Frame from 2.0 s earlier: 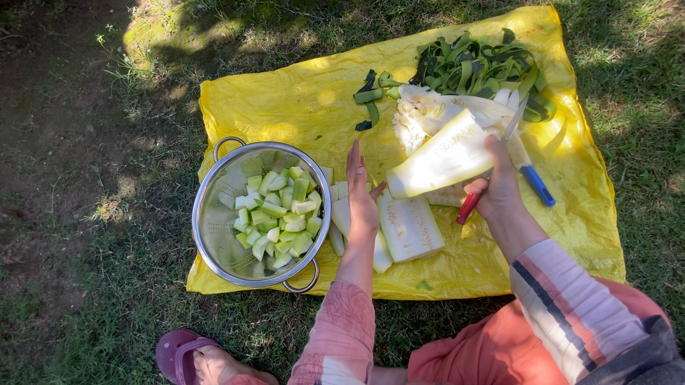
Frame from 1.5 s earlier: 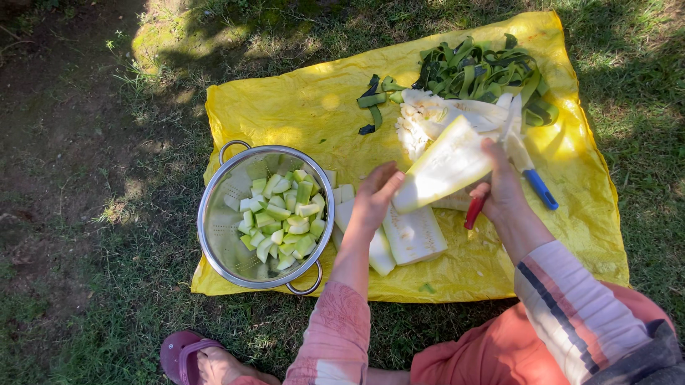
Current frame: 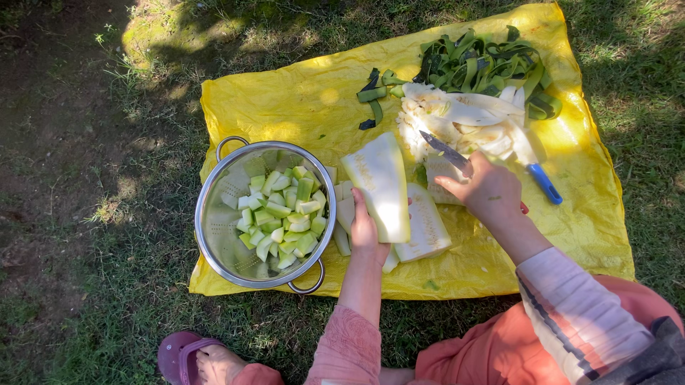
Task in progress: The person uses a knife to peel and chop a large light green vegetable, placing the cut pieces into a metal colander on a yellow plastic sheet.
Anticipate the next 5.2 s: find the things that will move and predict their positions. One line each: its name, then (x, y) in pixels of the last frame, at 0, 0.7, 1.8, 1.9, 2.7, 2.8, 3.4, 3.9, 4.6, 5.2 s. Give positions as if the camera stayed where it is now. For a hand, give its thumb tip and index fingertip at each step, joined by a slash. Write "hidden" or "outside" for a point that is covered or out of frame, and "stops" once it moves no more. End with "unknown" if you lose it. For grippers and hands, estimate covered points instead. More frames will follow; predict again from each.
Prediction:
red-handled knife: (462, 164) (452, 157) (428, 190) (417, 203) (415, 209) (414, 210) (411, 217) (401, 220) (444, 154) (437, 183)
long tapered peeled gourd slab: (381, 186) (399, 215) (398, 217) (395, 208) (395, 194) (395, 190) (396, 180) (383, 163) (397, 203) (403, 225)
left hand: (349, 190)/(386, 179) (378, 210)/(410, 213) (382, 208)/(403, 221) (381, 201)/(402, 213) (380, 189)/(399, 196) (380, 187)/(399, 190) (385, 179)/(406, 176) (384, 171)/(394, 167) (377, 198)/(394, 188) (396, 229)/(405, 207)
right hand: (440, 182)/(470, 172) (439, 181)/(463, 172) (414, 216)/(436, 206) (403, 223)/(418, 217) (394, 240)/(422, 226) (394, 244)/(405, 208) (390, 233)/(398, 218) (400, 209)/(407, 238) (449, 166)/(443, 172) (422, 234)/(447, 192)

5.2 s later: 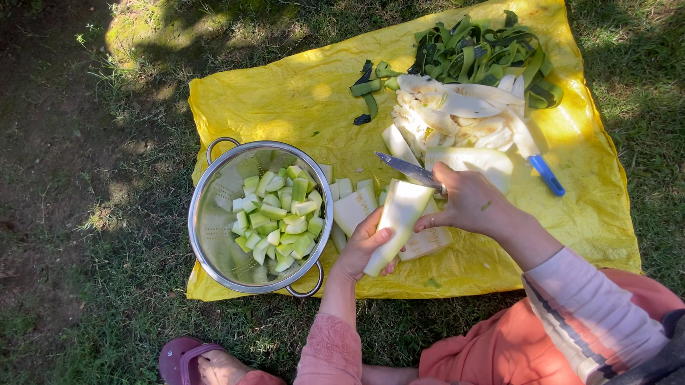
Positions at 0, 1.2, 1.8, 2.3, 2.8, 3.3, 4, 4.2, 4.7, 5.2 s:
red-handled knife: (430, 180) (420, 194) (406, 218) (398, 214) (430, 211) (430, 185) (426, 180) (439, 181) (444, 211) (456, 213)
long tapered peeled gourd slab: (397, 225) (399, 196) (395, 192) (389, 174) (380, 166) (366, 173) stops
wide rounded peeled gourd slab: (428, 236) (428, 236) (428, 236) (428, 236) (428, 236) (428, 236) (411, 236) (408, 238) (397, 266) (378, 324)
left hand: (390, 229)/(399, 205) (364, 195)/(381, 188) (345, 191)/(380, 180) (383, 163)/(397, 162) (380, 171)/(374, 158) (377, 194)/(377, 178) (389, 213)/(380, 198) (392, 210)/(378, 195) (392, 204)/(388, 199) (367, 195)/(381, 189)
right hand: (417, 232)/(442, 189) (398, 223)/(407, 194) (387, 245)/(397, 220) (397, 226)/(396, 224) (413, 185)/(424, 212) (413, 190)/(413, 192) (414, 196)/(418, 192) (429, 191)/(444, 187) (421, 212)/(419, 209) (439, 225)/(422, 202)

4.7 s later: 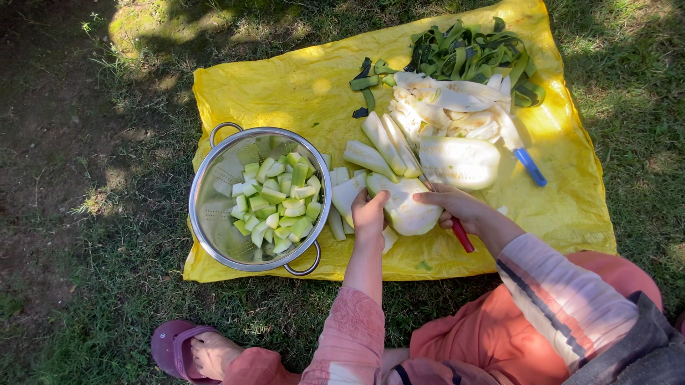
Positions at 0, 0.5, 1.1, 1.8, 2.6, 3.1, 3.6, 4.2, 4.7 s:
red-handled knife: (437, 197) (448, 196) (452, 181) (428, 174) (401, 198) (408, 195) (406, 203) (395, 208) (415, 178)
wide rounded peeled gourd slab: (407, 205) (406, 218) (394, 201) (388, 198) (390, 187) (396, 176) (391, 180) (381, 175) (384, 183)
left hand: (387, 191)/(383, 188) (365, 180)/(377, 176) (363, 204)/(379, 193) (351, 205)/(372, 198) (351, 192)/(367, 187) (354, 191)/(370, 181) (356, 188)/(374, 178) (354, 188)/(363, 177) (354, 195)/(355, 181)
right hand: (415, 197)/(413, 197) (433, 206)/(417, 187) (452, 158)/(423, 161) (406, 214)/(443, 186) (385, 227)/(414, 205) (389, 223)/(416, 209) (384, 230)/(399, 207) (386, 214)/(404, 228) (405, 187)/(414, 200)

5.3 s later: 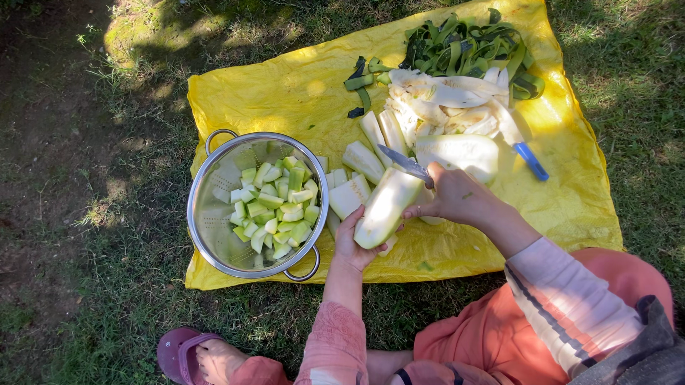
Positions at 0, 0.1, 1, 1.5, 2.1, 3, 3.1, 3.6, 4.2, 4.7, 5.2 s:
red-handled knife: (423, 175) (423, 174) (413, 188) (397, 201) (395, 211) (387, 212) (391, 211) (392, 207) (412, 171) (419, 168) (414, 186)
wide rounded peeled gourd slab: (387, 206) (386, 205) (382, 208) (377, 199) (378, 193) (372, 184) (374, 182) (379, 175) (372, 196) (385, 204) (386, 202)
left hand: (360, 206)/(381, 203) (359, 205)/(381, 204) (357, 211)/(377, 204) (353, 205)/(365, 191) (352, 208)/(360, 190) (351, 203)/(343, 188) (353, 201)/(346, 187) (376, 198)/(353, 186) (345, 208)/(356, 193) (359, 208)/(384, 202) (361, 203)/(376, 206)
right hand: (406, 220)/(432, 183) (404, 221)/(434, 187) (393, 219)/(422, 199) (387, 218)/(409, 217) (374, 243)/(403, 218) (383, 215)/(395, 230) (383, 215)/(402, 227) (391, 203)/(402, 227) (396, 202)/(415, 184) (398, 213)/(428, 180) (390, 220)/(420, 196)

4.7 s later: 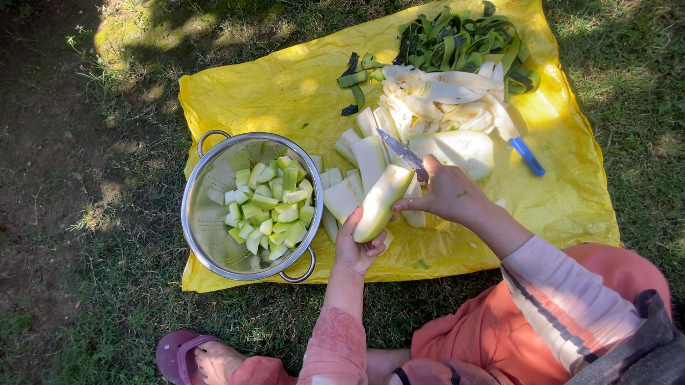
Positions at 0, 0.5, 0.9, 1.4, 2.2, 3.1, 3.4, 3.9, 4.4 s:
red-handled knife: (416, 166) (411, 184) (397, 208) (390, 212) (399, 225) (416, 180) (414, 178) (406, 188) (377, 218)
wide rounded peeled gourd slab: (382, 203) (387, 200) (385, 196) (374, 188) (352, 191) (371, 180) stops
wedge-shaped peeled gourd slab: (342, 200) (342, 200) (342, 200) (342, 200) (342, 200) (342, 200) (342, 200) (342, 200) (335, 221)
left hand: (356, 207)/(382, 201) (359, 202)/(374, 205) (364, 203)/(381, 202) (341, 199)/(384, 187) (346, 183)/(357, 175) (374, 191)/(365, 168) (367, 196)/(361, 171) (354, 219)/(349, 205) (357, 216)/(334, 206)
right hand: (395, 212)/(426, 177) (387, 219)/(418, 194) (375, 238)/(400, 212) (379, 224)/(384, 214) (385, 207)/(412, 231) (400, 200)/(418, 195) (399, 197)/(417, 192) (396, 202)/(405, 195) (369, 227)/(377, 219)

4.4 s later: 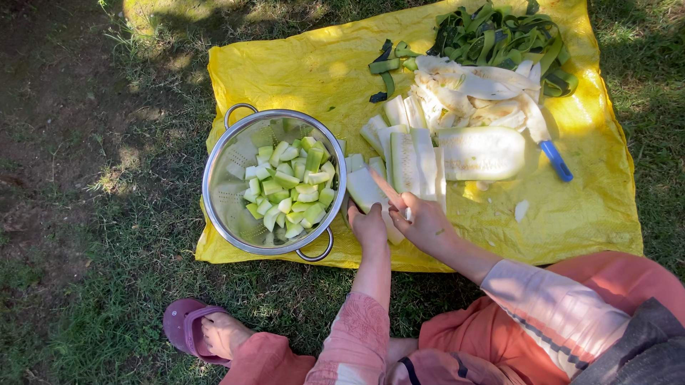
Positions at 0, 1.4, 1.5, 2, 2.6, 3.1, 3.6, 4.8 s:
red-handled knife: (400, 205) (444, 157) (446, 162) (442, 172) (431, 184) (416, 202) (409, 209) (445, 156)
wedge-shaped peeled gourd slab: (370, 198) (397, 202) (403, 204) (407, 208) (404, 205) (405, 192) (402, 177) (401, 196)
left hand: (377, 203)/(354, 191) (375, 190)/(405, 189) (380, 193)/(409, 195) (385, 196)/(409, 206) (384, 193)/(406, 201) (386, 184)/(407, 189) (378, 176)/(400, 174) (374, 202)/(393, 204)
right hand: (392, 213)/(400, 206) (426, 207)/(450, 170) (426, 211)/(449, 171) (423, 218)/(452, 187) (414, 207)/(437, 194) (401, 237)/(420, 210) (390, 241)/(414, 216) (421, 196)/(452, 170)

